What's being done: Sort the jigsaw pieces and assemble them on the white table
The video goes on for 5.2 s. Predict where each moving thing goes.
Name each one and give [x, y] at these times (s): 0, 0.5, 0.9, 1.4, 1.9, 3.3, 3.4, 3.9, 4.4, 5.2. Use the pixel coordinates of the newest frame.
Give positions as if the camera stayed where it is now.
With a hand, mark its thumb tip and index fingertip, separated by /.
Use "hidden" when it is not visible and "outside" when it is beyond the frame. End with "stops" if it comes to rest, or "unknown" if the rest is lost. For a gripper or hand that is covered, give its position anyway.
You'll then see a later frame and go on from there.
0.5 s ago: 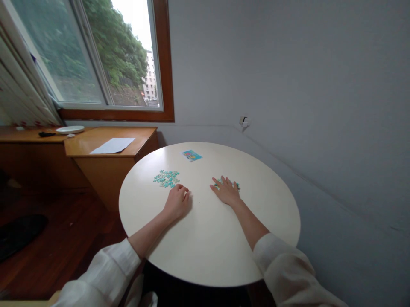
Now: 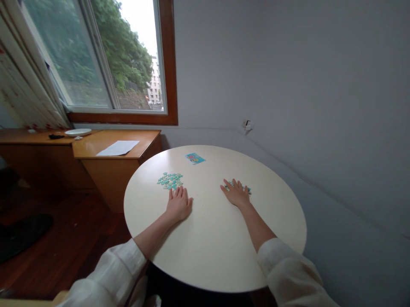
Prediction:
left hand: [191, 198]/[186, 189] [189, 195]/[184, 187] [188, 194]/[183, 186] [199, 200]/[197, 187] [198, 196]/[196, 181] [199, 203]/[199, 195] unknown
right hand: [222, 186]/[225, 180] [230, 185]/[233, 179] [232, 182]/[238, 178] [208, 194]/[212, 181] [203, 198]/[206, 183] [207, 198]/[205, 192] [209, 197]/[206, 193] [218, 190]/[225, 183] [216, 191]/[221, 183] [211, 194]/[206, 185]

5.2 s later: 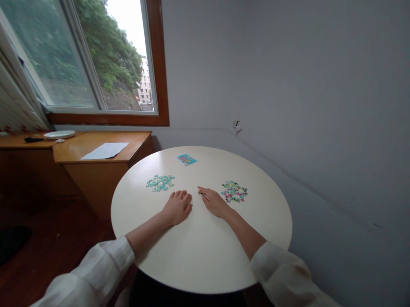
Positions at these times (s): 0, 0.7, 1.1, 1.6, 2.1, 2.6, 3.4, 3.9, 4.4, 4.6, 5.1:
green and dark red jigsaw piece: hidden hidden hidden hidden hidden hidden hidden [219, 191] [203, 201] stops
left hand: [191, 205]/[192, 198] [195, 192]/[196, 188] [197, 196]/[201, 194] [196, 196]/[199, 195] stops
right hand: [202, 196]/[197, 186] [233, 190]/[232, 189] [230, 195]/[230, 192] [229, 195]/[230, 193] [226, 195]/[229, 192] [226, 196]/[228, 193] [226, 196]/[228, 191] [217, 188]/[217, 188] [201, 199]/[202, 199] stops

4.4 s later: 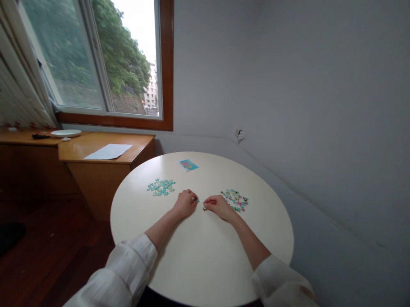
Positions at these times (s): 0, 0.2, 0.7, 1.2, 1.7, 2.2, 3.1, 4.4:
right hand: [203, 206]/[203, 206] [202, 207]/[202, 207] [202, 208]/[202, 208] [202, 207]/[204, 205] [204, 204]/[204, 205] [205, 204]/[205, 205] [240, 194]/[237, 194] [234, 196]/[235, 194]

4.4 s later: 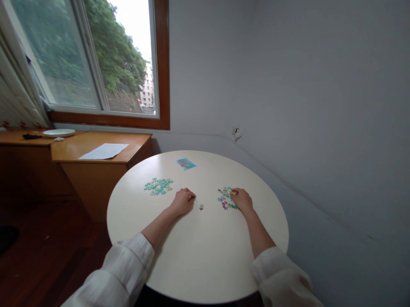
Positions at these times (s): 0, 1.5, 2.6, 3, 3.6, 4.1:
yellow-green jigsaw piece: hidden [232, 192] [228, 185] [228, 186] stops
right hand: [231, 193]/[232, 192] [232, 194]/[232, 191] [229, 183]/[228, 182] [228, 184]/[228, 184] stops

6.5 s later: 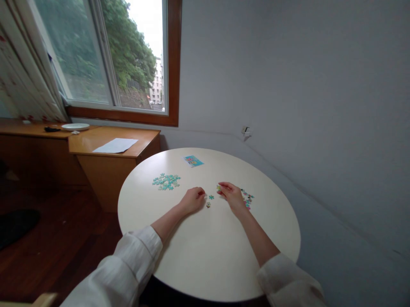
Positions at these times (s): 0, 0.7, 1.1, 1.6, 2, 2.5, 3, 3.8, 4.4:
yellow-green jigsaw piece: [219, 187] [217, 191] [215, 192] [213, 192] [212, 194] [211, 196] stops
left hand: [203, 196]/[206, 196] [208, 207]/[209, 203] [208, 207]/[207, 203] [207, 207]/[207, 201] [206, 204]/[207, 201] [203, 197]/[205, 198] stops
right hand: [219, 187]/[219, 184] [216, 190]/[217, 188] [214, 192]/[214, 189] [213, 195]/[212, 191] [214, 195]/[212, 191] [212, 197]/[211, 192] [210, 198]/[209, 193] [210, 198]/[210, 193] [210, 198]/[210, 196]

